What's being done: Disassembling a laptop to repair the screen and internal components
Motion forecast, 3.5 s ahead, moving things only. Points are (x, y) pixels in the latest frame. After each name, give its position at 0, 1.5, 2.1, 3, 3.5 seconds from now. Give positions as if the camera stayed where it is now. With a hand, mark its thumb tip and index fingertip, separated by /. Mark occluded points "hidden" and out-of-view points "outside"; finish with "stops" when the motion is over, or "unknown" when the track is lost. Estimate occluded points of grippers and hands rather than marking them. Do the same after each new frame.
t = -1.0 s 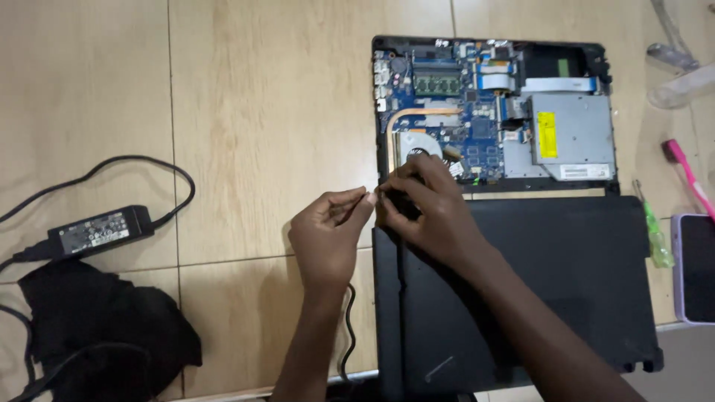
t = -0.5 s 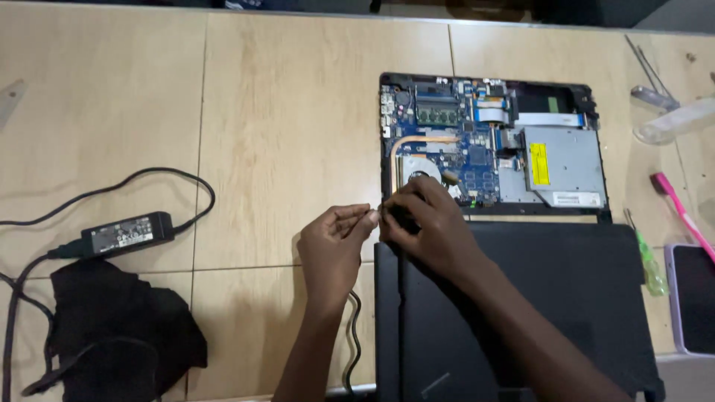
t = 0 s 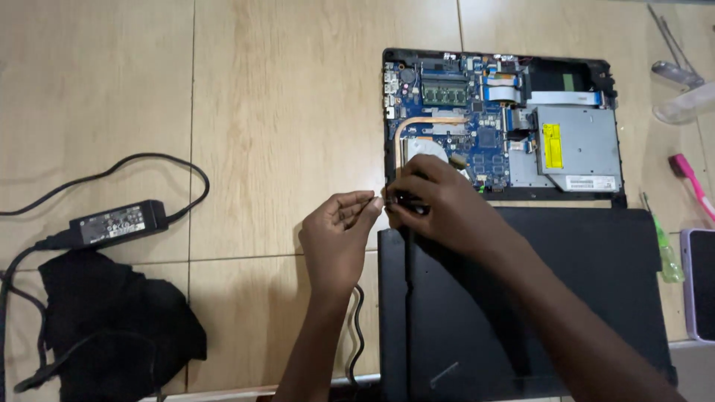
black laptop charger cable with plug: (357, 313) (380, 246) (378, 244) (355, 274) hidden
left hand: (381, 201)/(371, 192) (384, 199)/(389, 188) (387, 198)/(388, 192) outside unknown
right hand: (389, 207)/(390, 189) (400, 193)/(398, 186) (398, 194)/(397, 184) (378, 207)/(372, 182) (243, 264)/(200, 273)

